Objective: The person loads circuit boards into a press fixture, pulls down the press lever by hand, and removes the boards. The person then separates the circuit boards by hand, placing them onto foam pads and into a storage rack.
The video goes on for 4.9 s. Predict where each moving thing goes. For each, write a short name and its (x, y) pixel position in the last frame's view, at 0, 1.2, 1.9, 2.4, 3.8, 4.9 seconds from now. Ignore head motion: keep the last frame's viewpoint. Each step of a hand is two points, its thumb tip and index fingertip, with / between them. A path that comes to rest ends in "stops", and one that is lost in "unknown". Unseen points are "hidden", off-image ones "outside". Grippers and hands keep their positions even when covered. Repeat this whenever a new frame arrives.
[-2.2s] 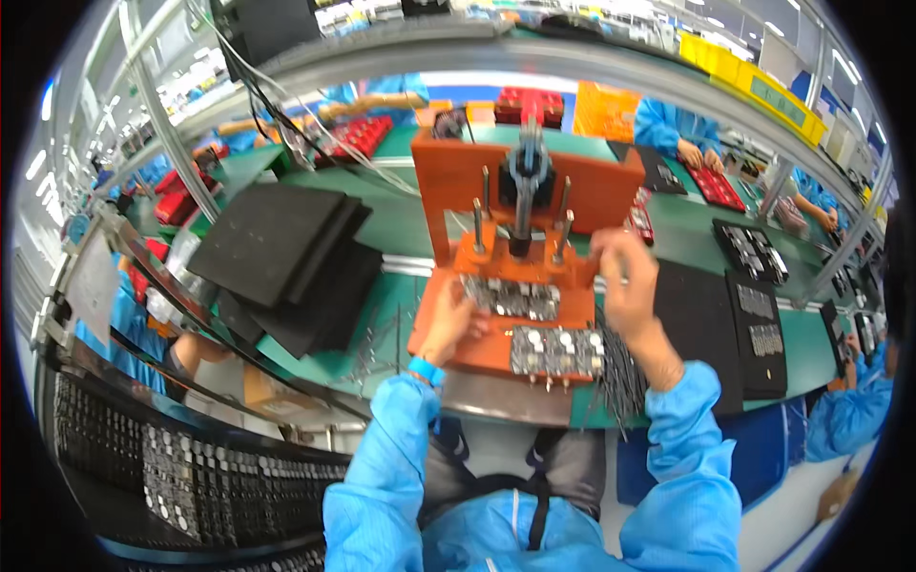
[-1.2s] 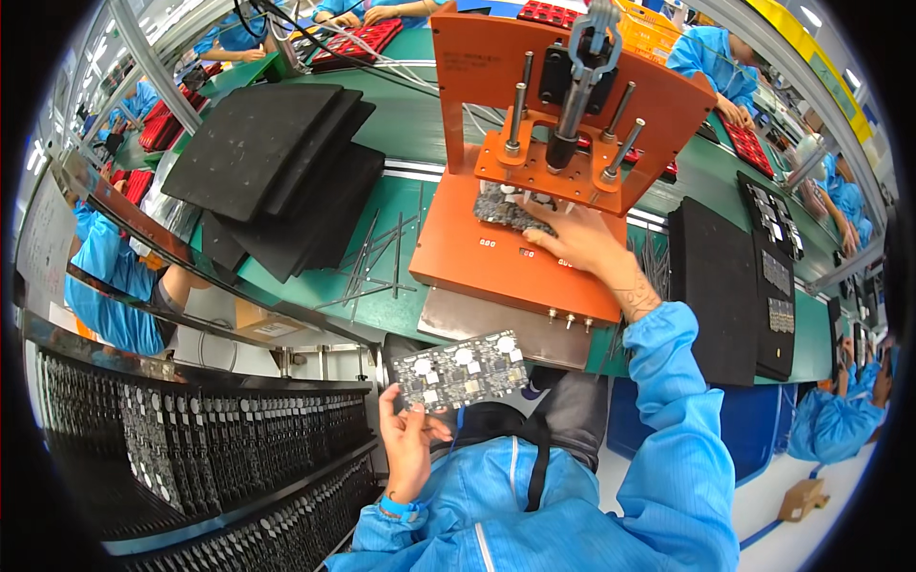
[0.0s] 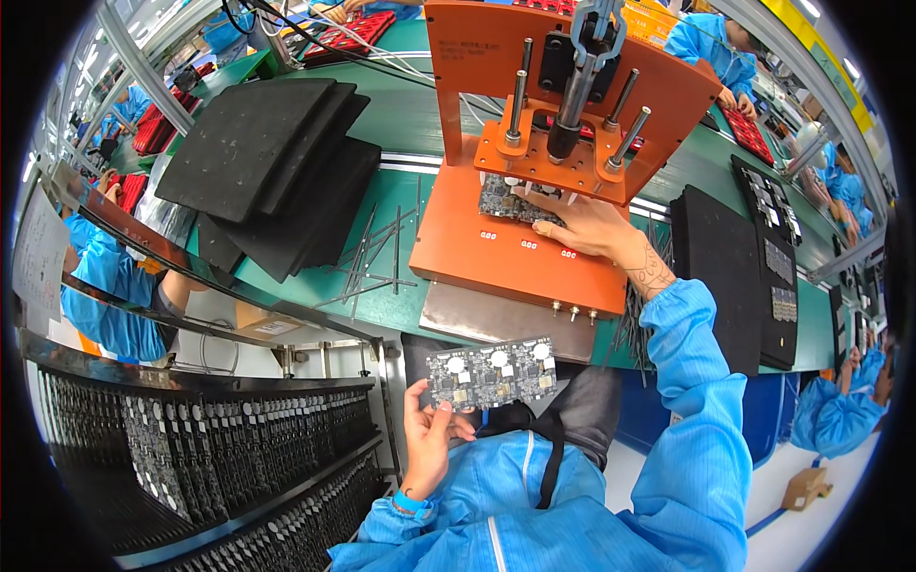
red-handled press lever: hidden outside (593, 126) stops
circuit board strip: (492, 375) (493, 393) (468, 311) (463, 327) (609, 422) hidden
left hand: (445, 402)/(432, 381) (439, 391)/(445, 388) (422, 313)/(415, 298) (421, 319)/(411, 316) (582, 409)/(574, 408) (455, 439)/(464, 426)
right hand: (540, 225)/(530, 193) outside (502, 321)/(515, 303) (497, 344)/(510, 332) (603, 448)/(608, 438) (383, 512)/(351, 517)

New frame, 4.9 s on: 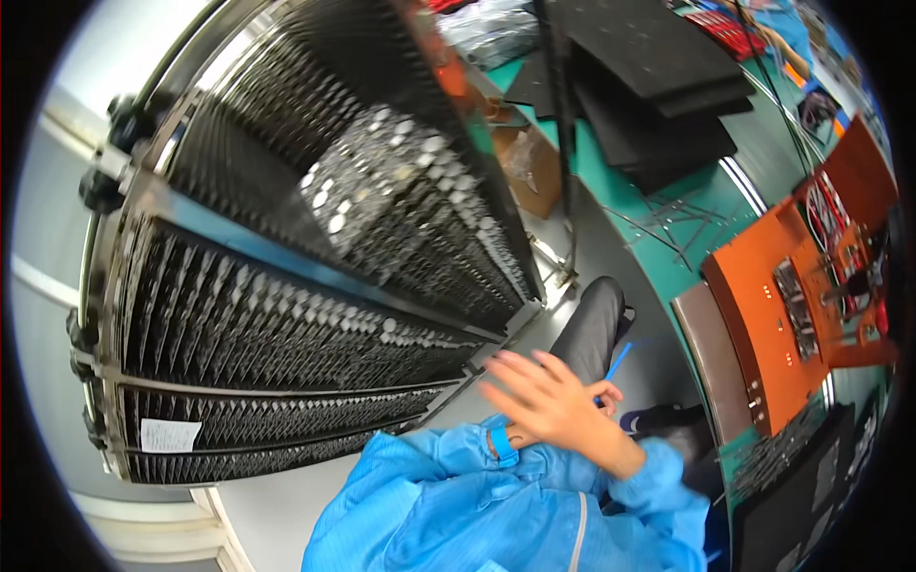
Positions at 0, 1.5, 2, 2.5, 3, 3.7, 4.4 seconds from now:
circuit board strip: (796, 307) (796, 307) (796, 307) (796, 307) (796, 307) (797, 302) (690, 370)
circuit board strip: hidden (754, 422) (641, 391) (649, 385) (717, 394) (821, 422) (807, 290)
left hand: (605, 406)/(621, 403) (747, 353)/(739, 383) (622, 372)/(630, 378) (615, 391)/(631, 365) (689, 366)/(715, 349) (785, 266)/(783, 253) (649, 346)/(650, 328)
right hand: (514, 408)/(488, 388) (817, 410)/(793, 418) (833, 363)/(850, 359) unknown

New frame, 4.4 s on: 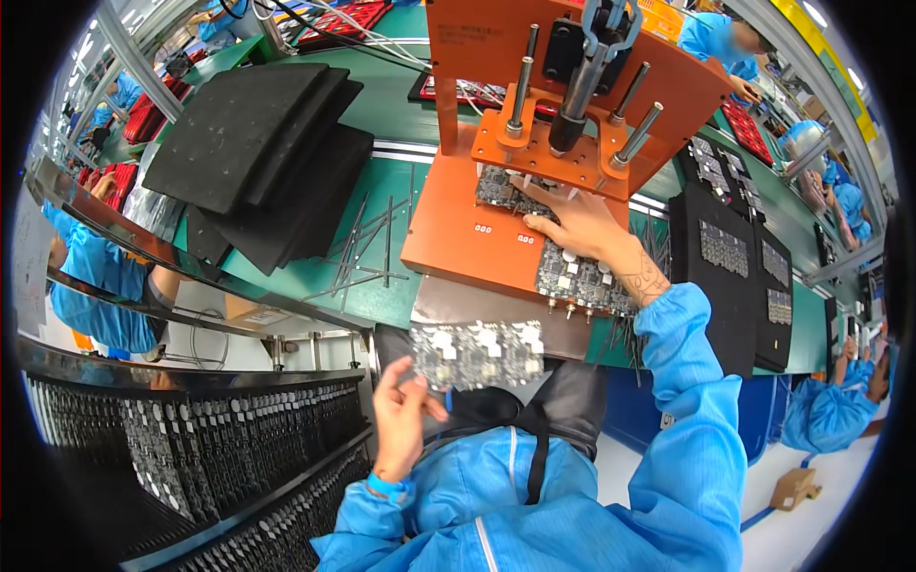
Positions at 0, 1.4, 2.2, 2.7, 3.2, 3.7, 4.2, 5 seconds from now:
circuit board strip: (477, 355) (514, 388) (459, 407) (459, 302) (463, 297) (454, 319) (442, 355) (739, 312)
circuit board strip: (518, 192) (518, 192) (532, 211) stops
left hand: (421, 375)/(414, 357) (459, 405)/(454, 384) (421, 377)/(427, 372) (421, 303)/(393, 256) (412, 291)/(406, 272) (411, 302)/(402, 299) (402, 355)/(387, 330) (495, 403)/(496, 403)
right hand: (534, 223)/(525, 183) (522, 227)/(513, 180) (584, 105)/(584, 57) (490, 315)/(493, 298) (494, 324)/(511, 308) (489, 332)/(503, 329) (495, 366)/(499, 365) (749, 351)/(752, 337)

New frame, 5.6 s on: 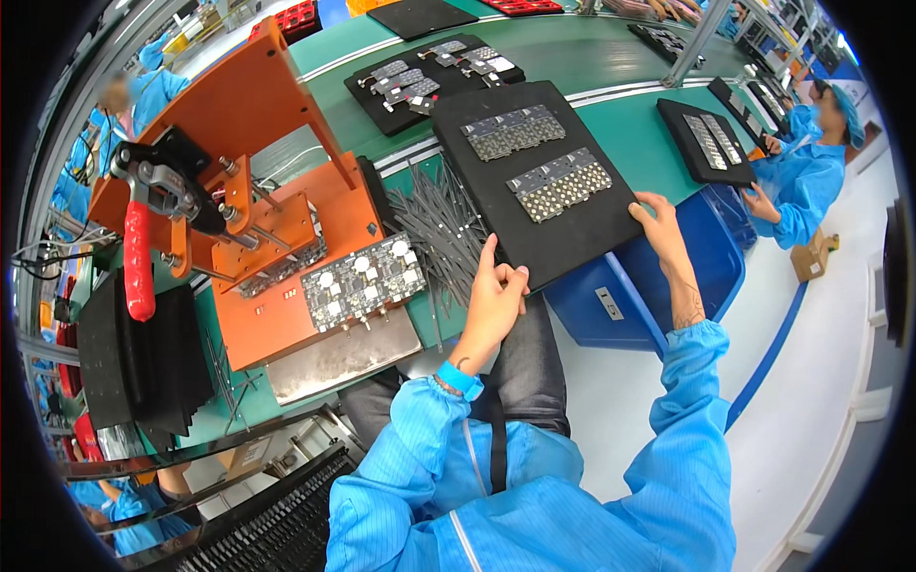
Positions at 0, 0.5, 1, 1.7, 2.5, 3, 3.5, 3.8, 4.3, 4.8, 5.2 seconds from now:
red-handled press lever: (139, 260) (139, 260) (139, 260) (95, 178) (131, 98) (131, 98) (139, 86) (144, 80) (152, 70) (185, 204) (185, 204)
circuit board strip: (512, 132) (538, 107) (602, 117) stops
circuit board strip: (560, 184) (591, 145) (641, 155) stops
circuit board strip: (362, 282) (362, 282) (362, 282) (362, 282) (366, 292) (290, 304) (269, 261) (273, 269) stops
circuit board strip: (281, 266) (281, 266) (281, 266) (281, 266) (274, 265) (270, 406) (335, 414) (345, 409) (350, 431) (290, 444) (288, 371)
black foam pad: (538, 172) (574, 141) (630, 145) stops
left hand: (521, 268)/(493, 240) (510, 314)/(490, 274) (443, 380)/(440, 366) (319, 374)/(317, 363) (258, 287)/(253, 273) (277, 447)/(268, 439) (328, 453)/(318, 441) (336, 446)/(327, 435) (329, 445)/(331, 438) (294, 421)/(279, 411) (273, 393)/(258, 379)
right hand: (637, 204)/(636, 193) (636, 187)/(637, 175) (672, 185)/(670, 199) (111, 230)/(81, 236) (404, 313)/(370, 265) (334, 316)/(295, 290) (298, 269)/(277, 244) (304, 308)/(267, 287) (119, 35)/(134, 16) (308, 419)/(277, 395) (332, 369)/(330, 355)

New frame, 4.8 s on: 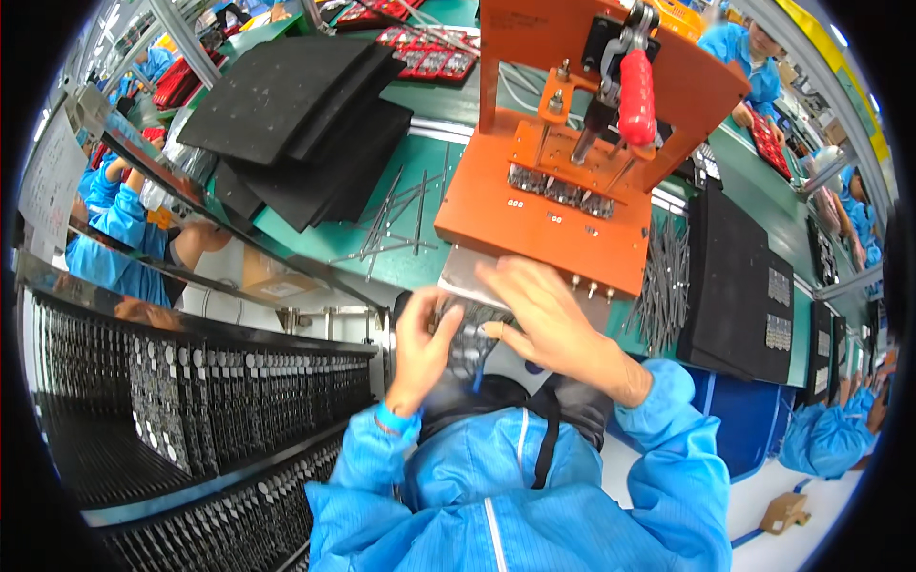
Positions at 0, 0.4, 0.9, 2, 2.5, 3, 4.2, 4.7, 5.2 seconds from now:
circuit board strip: (472, 332) (484, 269) (477, 281) (466, 305) (600, 380) (768, 248) hidden hidden hidden
circuit board strip: hidden hidden hidden hidden hidden hidden (148, 376) (166, 374) (306, 357)
circuit board strip: hidden hidden hidden hidden hidden hidden (160, 430) (179, 428) (277, 428)
left hand: (461, 312)/(450, 292) (430, 271)/(423, 248) (432, 276)/(424, 268) (432, 334)/(401, 305) (574, 394)/(564, 392) (661, 331)/(646, 277) (237, 411)/(197, 387) (285, 475)/(244, 464) (325, 463)/(299, 437)
right hand: (495, 322)/(492, 281) (508, 296)/(512, 283) (509, 305)/(527, 288) (509, 329)/(513, 332) (587, 426)/(589, 417) (767, 280)/(773, 267) unknown

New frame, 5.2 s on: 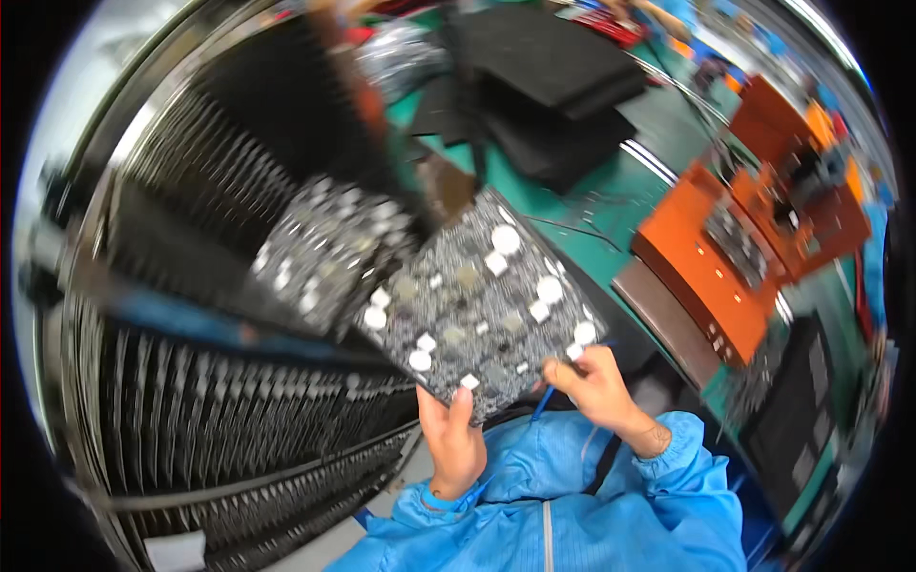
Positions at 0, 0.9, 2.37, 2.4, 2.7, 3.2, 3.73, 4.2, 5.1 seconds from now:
circuit board strip: (736, 243) (736, 243) (736, 243) (733, 253) (735, 241) (676, 331) (674, 392) (677, 387) (645, 399)
circuit board strip: (522, 279) (754, 354) (735, 323) stops
circuit board strip: (435, 335) (679, 318) (765, 343) (770, 337) (765, 322) (724, 259) (711, 241) (706, 237) (756, 242)
left hand: (463, 389)/(439, 354) (680, 267)/(684, 295) (687, 226)/(677, 220) (690, 225)/(682, 218) (692, 217)/(691, 213) (611, 326)/(611, 316) (617, 377)/(623, 378) (619, 371)/(626, 371) (593, 358)/(601, 362)
right hand: (544, 369)/(538, 362) (781, 327)/(751, 339) (752, 374)/(762, 338) (762, 375)/(768, 343) (758, 359)/(775, 321) (730, 290)/(738, 255) (717, 264)/(723, 235) (716, 262)/(721, 234) unknown

